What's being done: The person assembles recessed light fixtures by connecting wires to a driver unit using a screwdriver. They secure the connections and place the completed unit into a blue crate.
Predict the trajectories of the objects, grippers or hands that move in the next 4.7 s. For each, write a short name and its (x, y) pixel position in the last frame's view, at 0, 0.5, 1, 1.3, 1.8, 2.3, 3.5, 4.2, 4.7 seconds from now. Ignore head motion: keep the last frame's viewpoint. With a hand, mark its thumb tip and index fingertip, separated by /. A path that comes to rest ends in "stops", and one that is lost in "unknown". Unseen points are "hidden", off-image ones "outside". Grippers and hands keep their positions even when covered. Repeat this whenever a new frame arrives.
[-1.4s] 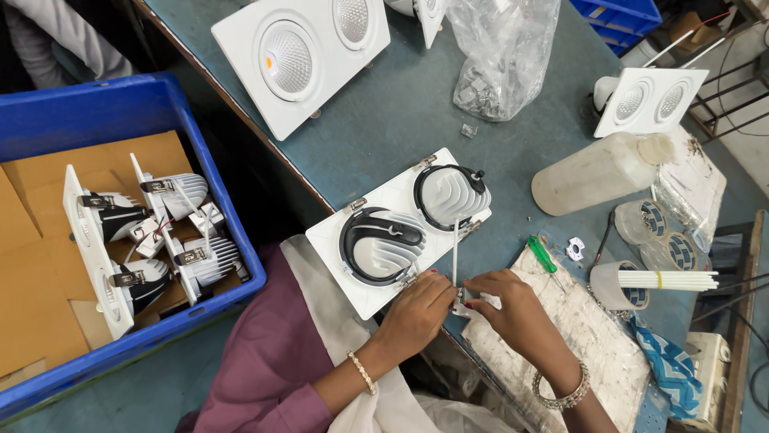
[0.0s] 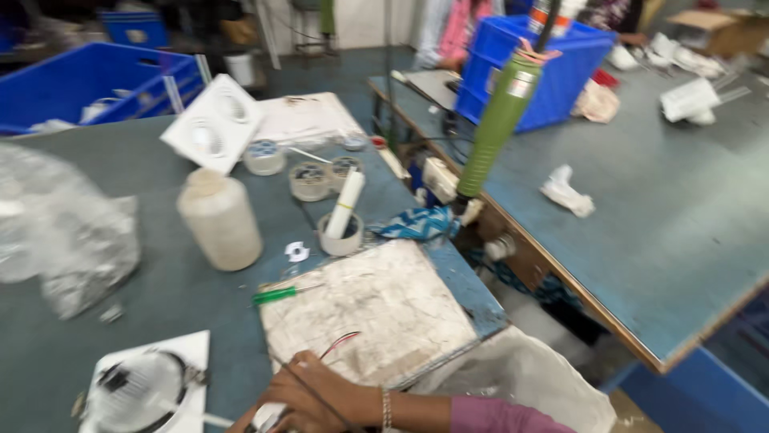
white twin recessed light fixture: (144, 407) (144, 407) (144, 407) (144, 407) (144, 407) (144, 407) (144, 407) outside (141, 414)
white LED driver unit with wires: (268, 417) (266, 417) (263, 416) (262, 416) (241, 369) (71, 414) outside stops
right hand: (283, 426)/(266, 404) (271, 413)/(264, 409) (271, 412)/(265, 406) (286, 426)/(268, 404) (333, 346)/(328, 330) (325, 355)/(320, 348) (320, 362)/(315, 358) (314, 375)/(309, 373) (327, 368)/(321, 356)

